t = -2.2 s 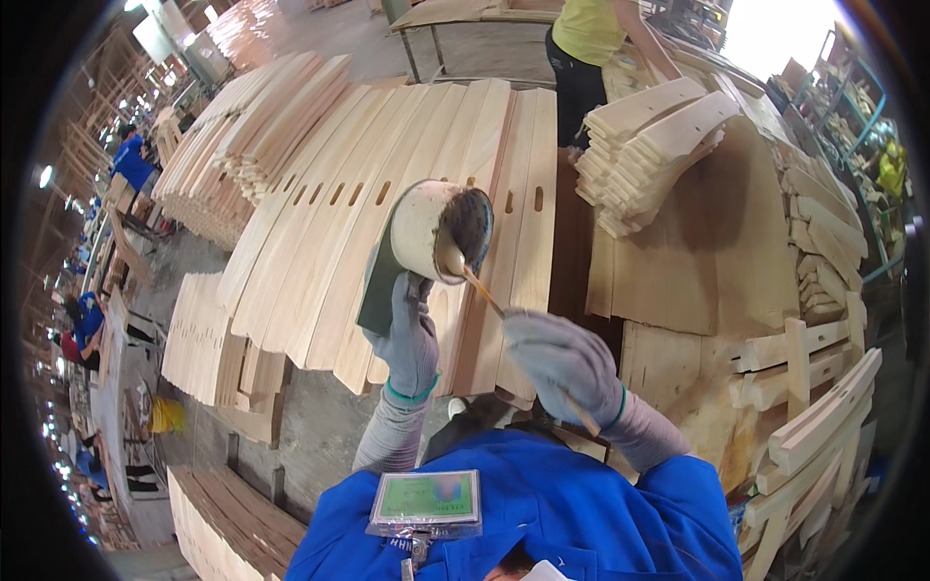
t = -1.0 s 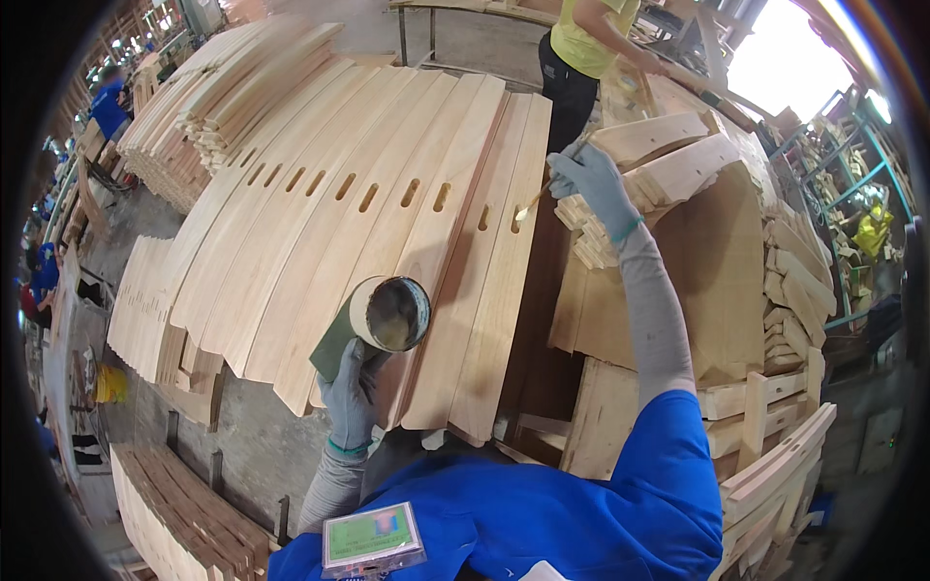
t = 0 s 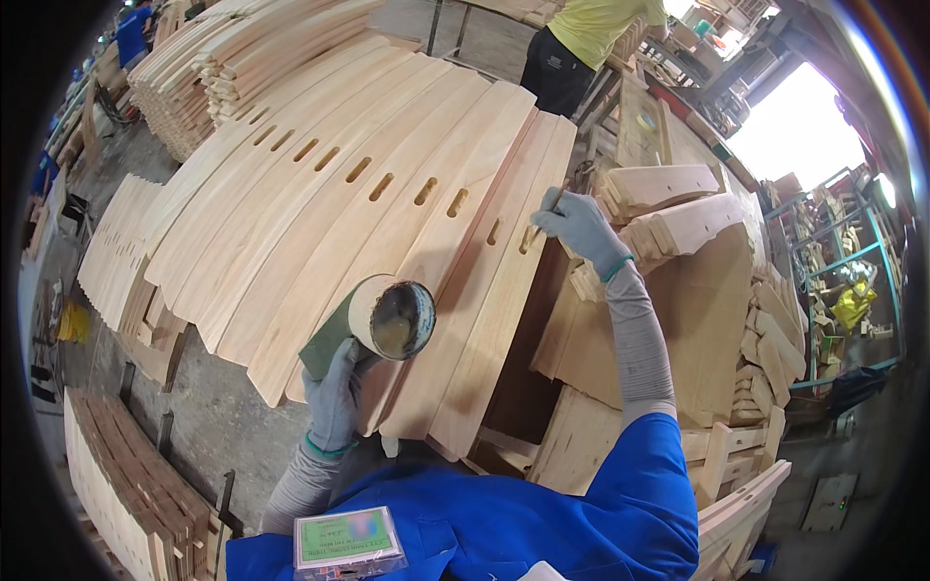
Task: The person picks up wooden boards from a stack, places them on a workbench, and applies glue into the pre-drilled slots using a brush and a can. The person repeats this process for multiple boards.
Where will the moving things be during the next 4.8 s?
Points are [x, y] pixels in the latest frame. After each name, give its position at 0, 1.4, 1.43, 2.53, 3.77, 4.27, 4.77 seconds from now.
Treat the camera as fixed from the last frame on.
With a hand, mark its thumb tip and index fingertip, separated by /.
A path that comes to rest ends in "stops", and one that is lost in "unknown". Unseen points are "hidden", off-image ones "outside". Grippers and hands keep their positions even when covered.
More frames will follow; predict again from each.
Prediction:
white glue can: [392, 317] [405, 302] [412, 309] [385, 322] [391, 314] [394, 281] [372, 259]
thin glue brush: [545, 214] [510, 457] [530, 457] [517, 189] [534, 193] [506, 372] [457, 435]
green sandpaper sheet: [325, 343] [310, 352] [312, 354] [328, 347] [332, 342] [316, 319] [300, 319]
left hand: [350, 351]/[350, 332] [337, 369]/[343, 338] [332, 369]/[344, 337] [355, 366]/[350, 340] [354, 348]/[359, 333] [344, 333]/[343, 313] [332, 332]/[317, 301]
right hand: [538, 217]/[550, 220] [529, 484]/[550, 497] [537, 476]/[562, 488] [509, 181]/[520, 185] [534, 179]/[539, 183] [493, 364]/[509, 360] [464, 459]/[469, 459]

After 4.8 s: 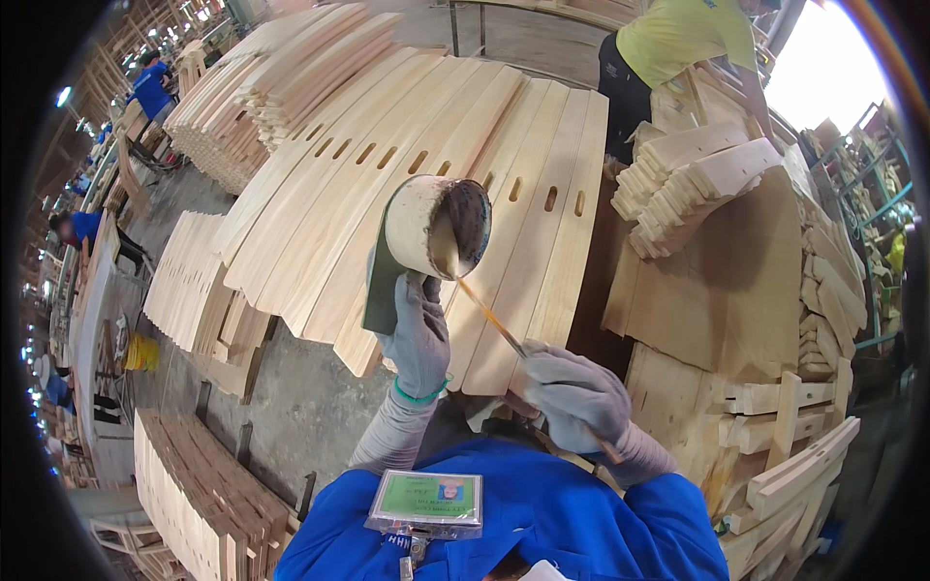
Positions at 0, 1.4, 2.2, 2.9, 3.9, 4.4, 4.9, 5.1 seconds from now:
white glue can: [439, 228] [459, 286] [462, 284] [443, 252] [436, 240] [451, 261] [455, 283] [458, 283]
thin glue brush: [529, 359] [523, 150] [515, 158] [542, 245] [541, 335] [572, 248] [510, 139] [494, 143]
green sandpaper sheet: [381, 288] [411, 322] [418, 323] [378, 289] [356, 288] [392, 300] [407, 317] [409, 316]
left hand: [411, 296]/[394, 270] [430, 325]/[424, 311] [434, 324]/[433, 312] [404, 299]/[403, 280] [375, 302]/[383, 274] [417, 304]/[414, 289] [425, 317]/[425, 307] [428, 319]/[427, 311]
right hand: [538, 386]/[540, 377] [513, 141]/[524, 144] [506, 162]/[517, 161] [543, 246]/[552, 238] [549, 352]/[573, 350] [606, 247]/[603, 245] [506, 127]/[512, 129] [485, 136]/[496, 137]

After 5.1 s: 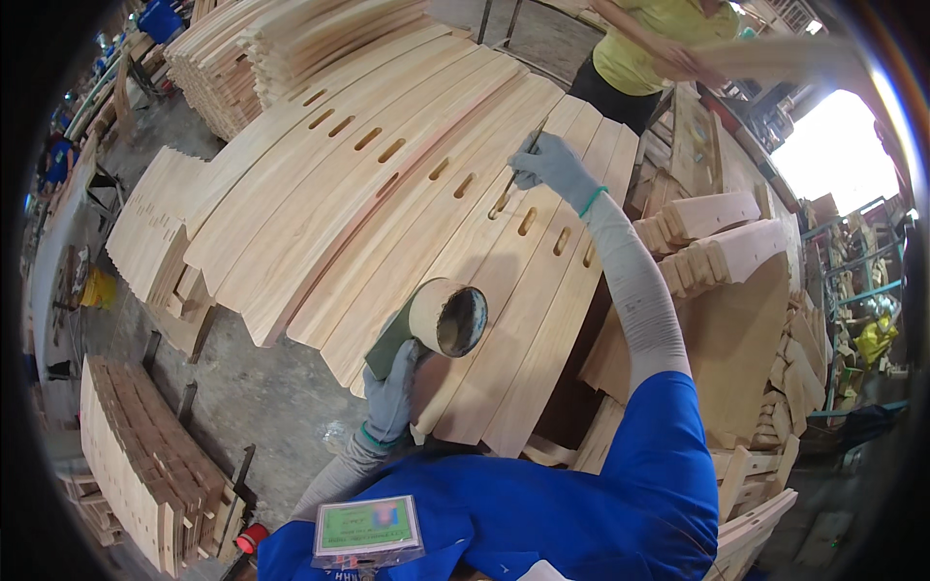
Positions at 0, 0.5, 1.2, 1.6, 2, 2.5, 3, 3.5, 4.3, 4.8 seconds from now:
white glue can: [448, 317] [453, 320] [458, 318] [449, 313] [384, 262] [404, 254] [409, 250] [345, 260] [336, 266] [381, 257]
thin glue brush: [520, 166] [522, 173] [532, 166] [513, 195] [527, 189] [493, 328] [475, 418] [539, 171] [540, 167] [501, 359]
green sandpaper sheet: [388, 343] [395, 344] [401, 344] [391, 332] [329, 287] [328, 291] [330, 297] [300, 300] [292, 294] [311, 293]
left hand: [409, 351]/[409, 340] [413, 354]/[410, 336] [416, 351]/[419, 338] [405, 337]/[418, 330] [354, 304]/[357, 286] [346, 304]/[354, 287] [358, 320]/[360, 295] [307, 318]/[318, 296] [297, 312]/[311, 291] [317, 309]/[315, 278]
right hand: [512, 155]/[523, 159] [513, 167]/[521, 169] [525, 157]/[533, 159] [508, 199]/[510, 194] [525, 191]/[527, 187] [484, 338]/[507, 343] [486, 429]/[508, 436] [532, 157]/[543, 169] [536, 154]/[542, 155] [496, 351]/[514, 356]

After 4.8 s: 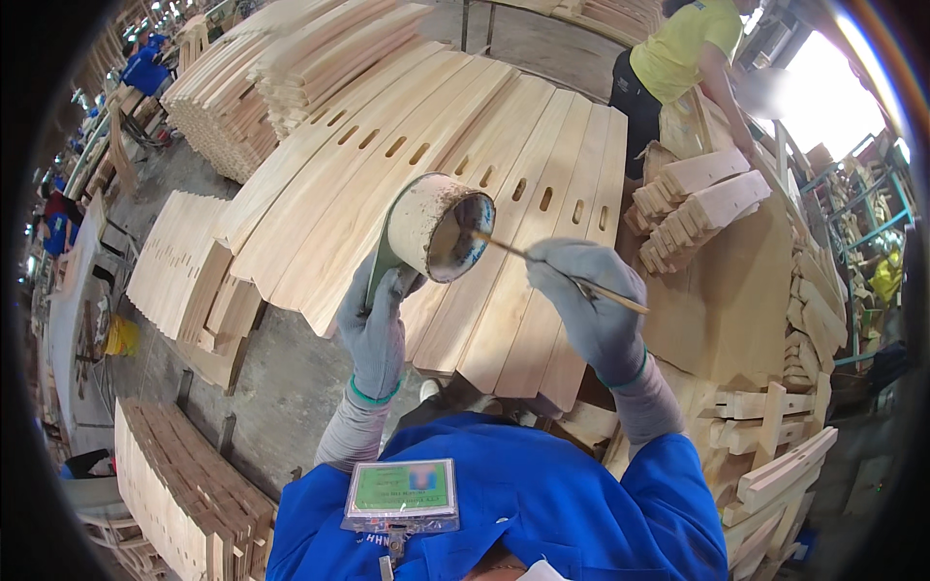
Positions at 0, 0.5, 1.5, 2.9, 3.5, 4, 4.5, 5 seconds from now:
white glue can: [440, 227] [449, 230] [452, 204] [450, 259] [402, 228] [419, 214] [437, 206] [409, 230]
thin glue brush: [557, 270] [588, 281] [555, 285] [486, 154] [545, 168] [514, 291] [530, 293] [492, 129]
green sandpaper sheet: [382, 264] [385, 270] [403, 244] [414, 292] [367, 265] [374, 259] [384, 248] [379, 260]
left hand: [389, 276]/[383, 252] [389, 284]/[383, 259] [405, 259]/[405, 240] [421, 301]/[418, 284] [377, 278]/[379, 259] [384, 269]/[379, 243] [395, 261]/[386, 231] [382, 271]/[380, 254]
right hand: [551, 266]/[566, 264] [582, 291]/[599, 290] [582, 290]/[598, 288] [477, 153]/[489, 152] [529, 157]/[531, 155] [519, 311]/[526, 299] [537, 302]/[553, 298] [500, 113]/[503, 115]

